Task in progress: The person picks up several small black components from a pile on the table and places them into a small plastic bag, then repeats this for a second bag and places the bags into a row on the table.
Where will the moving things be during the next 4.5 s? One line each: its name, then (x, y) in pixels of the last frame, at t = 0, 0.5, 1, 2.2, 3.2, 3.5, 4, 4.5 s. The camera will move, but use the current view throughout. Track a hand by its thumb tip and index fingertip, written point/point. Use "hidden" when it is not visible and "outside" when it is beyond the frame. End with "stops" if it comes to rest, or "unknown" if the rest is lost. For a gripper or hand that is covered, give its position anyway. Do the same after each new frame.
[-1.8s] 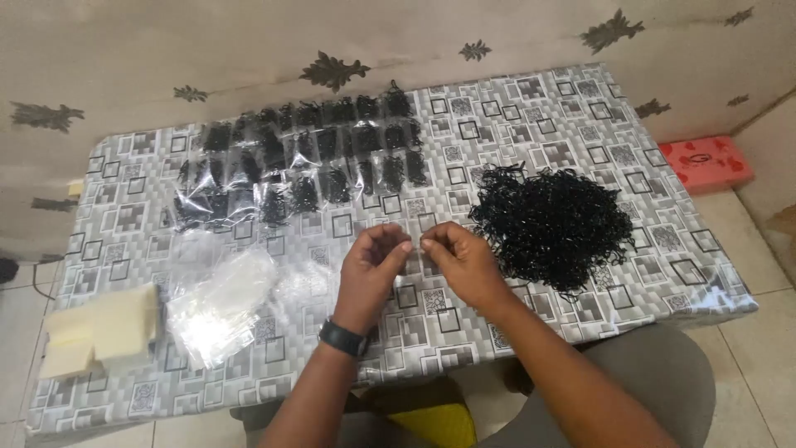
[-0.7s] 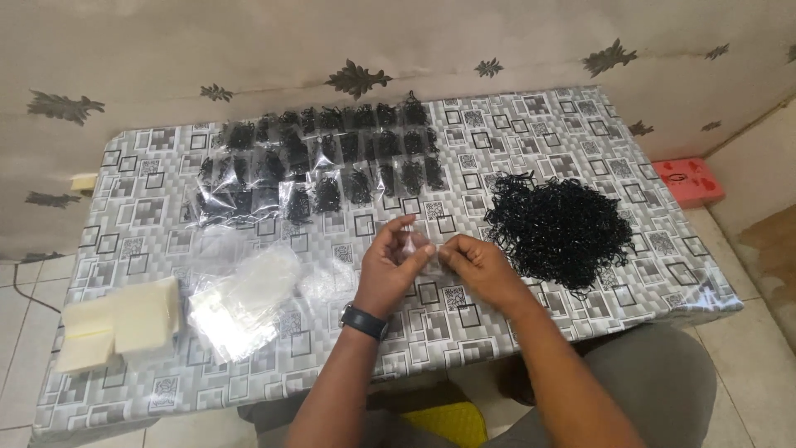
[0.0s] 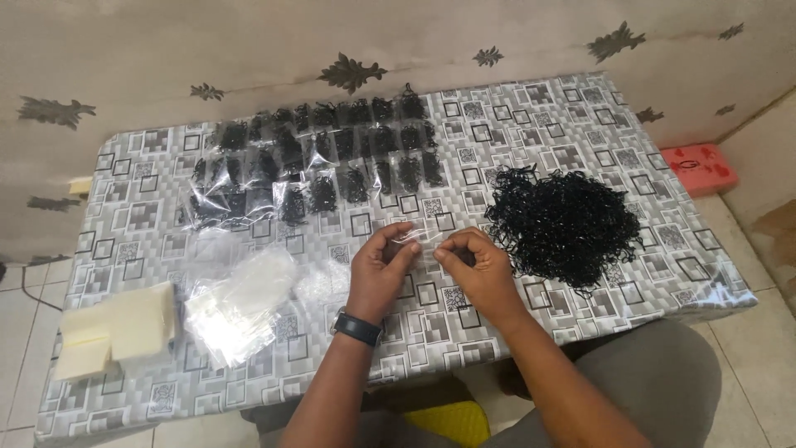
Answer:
small clear plastic bag: (417, 241) (426, 243) (430, 250) (443, 223) stops
left hand: (418, 249)/(411, 225) (435, 265)/(421, 222) (452, 271)/(433, 213) (460, 238)/(443, 193) (454, 236)/(438, 194) stops
right hand: (435, 254)/(440, 252) (452, 238)/(440, 233) (455, 247)/(434, 239) (477, 193)/(474, 185) (477, 190)/(466, 186) (499, 217)/(500, 196) (519, 193)/(510, 193) (510, 200)/(507, 197)

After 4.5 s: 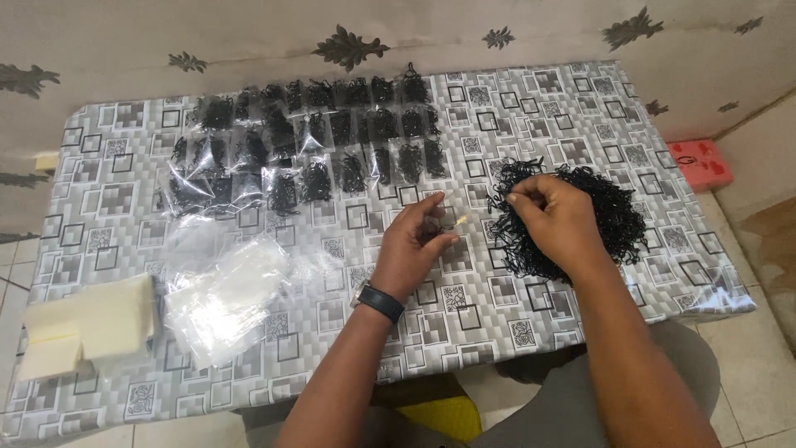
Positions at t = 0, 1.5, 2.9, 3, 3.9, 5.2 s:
right hand: (516, 201)/(514, 198) (489, 204)/(475, 201) (473, 210)/(470, 205) (476, 208)/(475, 202) (470, 219)/(463, 213) (465, 224)/(454, 220)

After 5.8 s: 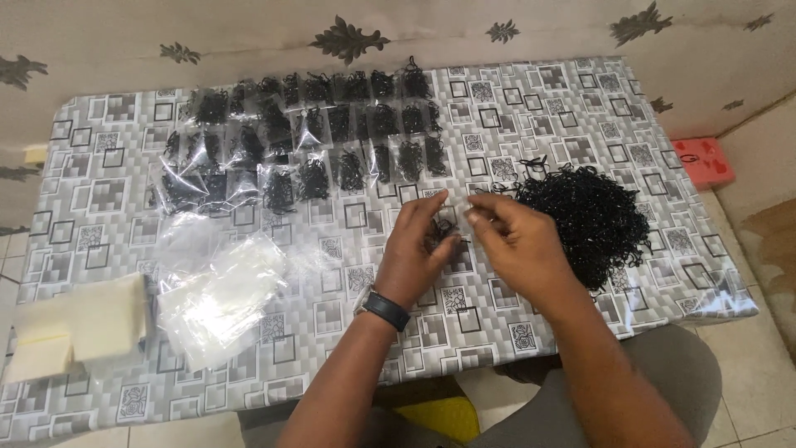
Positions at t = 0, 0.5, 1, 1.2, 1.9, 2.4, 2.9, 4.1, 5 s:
small bunch of black rubber bands: hidden hidden (548, 211) (540, 219) (510, 217) (509, 219) (515, 218) (509, 220) (528, 214)
right hand: (474, 224)/(464, 207) (533, 223)/(528, 207) (539, 214)/(544, 199) (538, 224)/(535, 212) (488, 215)/(487, 203) (486, 223)/(482, 210) (494, 215)/(486, 208) (508, 225)/(500, 214) (507, 210)/(505, 200)

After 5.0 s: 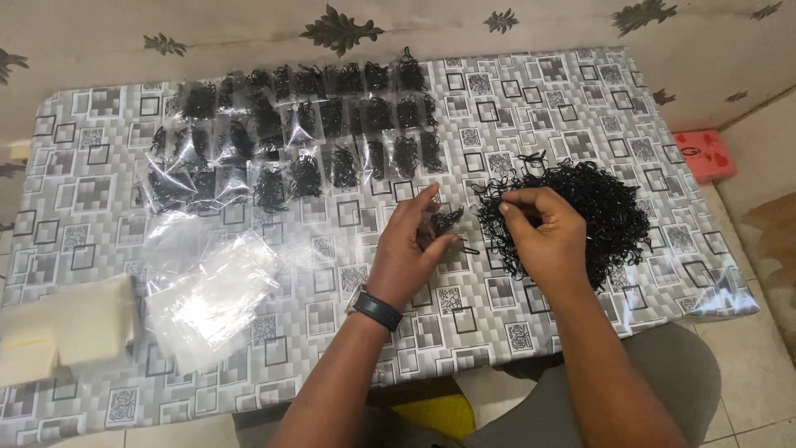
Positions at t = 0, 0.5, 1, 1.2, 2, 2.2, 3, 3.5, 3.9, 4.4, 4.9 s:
small clear plastic bag: (440, 221) (440, 221) (440, 220) (440, 219) (442, 220) (444, 221) (450, 227) (457, 229) (440, 222) stops
small bunch of black rubber bands: (527, 212) (516, 214) (512, 218) (510, 218) (509, 218) (521, 207) (464, 224) (465, 228) (444, 220) stops
left hand: (453, 238)/(434, 185) (452, 238)/(433, 184) (452, 237)/(433, 184) (453, 237)/(432, 183) (453, 238)/(434, 184) (454, 239)/(436, 185) (457, 245)/(441, 187) (466, 248)/(450, 195) (448, 233)/(446, 219) (444, 227)/(441, 225) (450, 229)/(447, 224)
right hand: (506, 207)/(504, 197) (494, 213)/(494, 203) (490, 217)/(490, 205) (488, 217)/(488, 204) (485, 218)/(486, 207) (498, 203)/(501, 194) (484, 216)/(478, 208) (483, 229)/(479, 198) (480, 237)/(475, 211) (481, 232)/(467, 228) (481, 231)/(468, 228)

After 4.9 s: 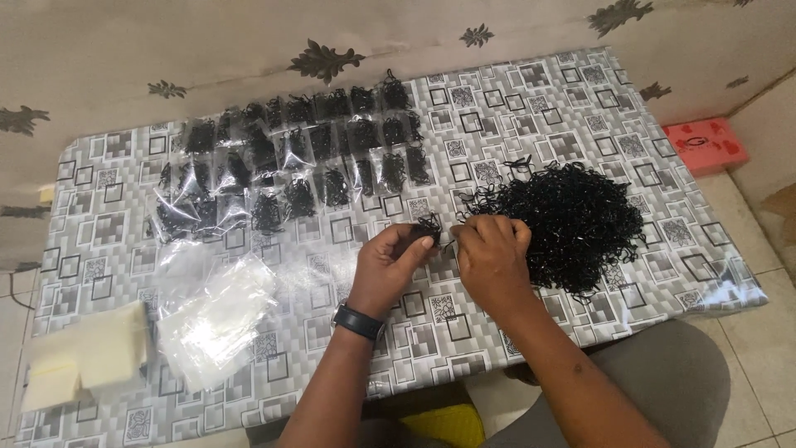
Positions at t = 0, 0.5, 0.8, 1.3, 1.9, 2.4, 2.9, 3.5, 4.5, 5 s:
small clear plastic bag: (422, 231) (421, 234) (419, 234) (418, 234) (418, 235) (418, 234) (417, 235) (418, 235) (416, 235) (441, 247)
small bunch of black rubber bands: (425, 229) (424, 232) (422, 231) (421, 231) (421, 232) (422, 233) (421, 232) (422, 232) (418, 232) (439, 247)
left hand: (431, 239)/(429, 234) (428, 244)/(425, 234) (433, 240)/(429, 230) (426, 239)/(426, 233) (427, 240)/(426, 229) (426, 241)/(425, 228) (425, 241)/(425, 228) (426, 241)/(426, 228) (430, 252)/(417, 209) (447, 264)/(451, 217)
right hand: (466, 239)/(454, 236) (466, 241)/(454, 236) (466, 240)/(453, 236) (465, 240)/(453, 235) (465, 240)/(454, 235) (466, 240)/(453, 237) (464, 240)/(453, 235) (465, 239)/(453, 236) (465, 237)/(452, 232) (463, 228)/(455, 219)

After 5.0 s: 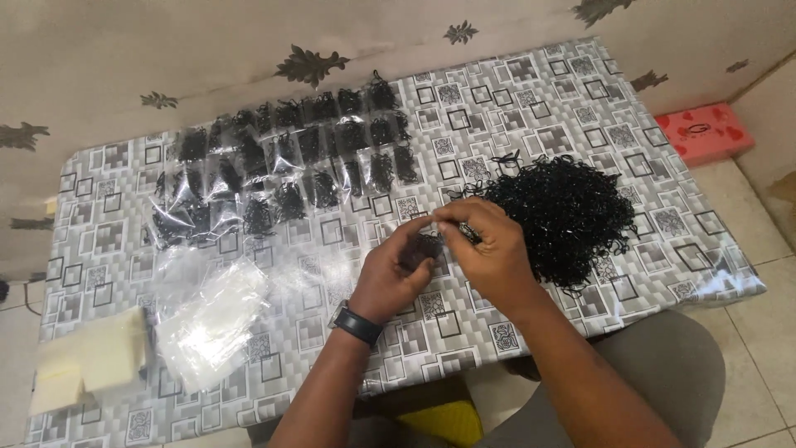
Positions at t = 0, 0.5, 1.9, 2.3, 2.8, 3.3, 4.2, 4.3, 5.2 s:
small clear plastic bag: (422, 246) (418, 249) (406, 247) (403, 244) (402, 241) (405, 246) (404, 248) (399, 248) (305, 136)
small bunch of black rubber bands: (422, 246) (419, 248) (406, 247) (406, 246) (406, 247) (405, 247) (407, 250) (402, 249) (311, 143)
left hand: (430, 263)/(432, 216) (423, 264)/(427, 218) (411, 264)/(414, 224) (412, 261)/(417, 223) (410, 256)/(412, 222) (389, 234)/(395, 210) (401, 241)/(398, 221) (392, 236)/(392, 224) (301, 128)/(294, 102)
right hand: (441, 227)/(432, 218) (446, 234)/(424, 222) (436, 218)/(428, 210) (420, 219)/(404, 210) (415, 230)/(404, 222) (439, 240)/(427, 223) (434, 276)/(430, 255) (432, 277)/(429, 252) (428, 273)/(424, 254)

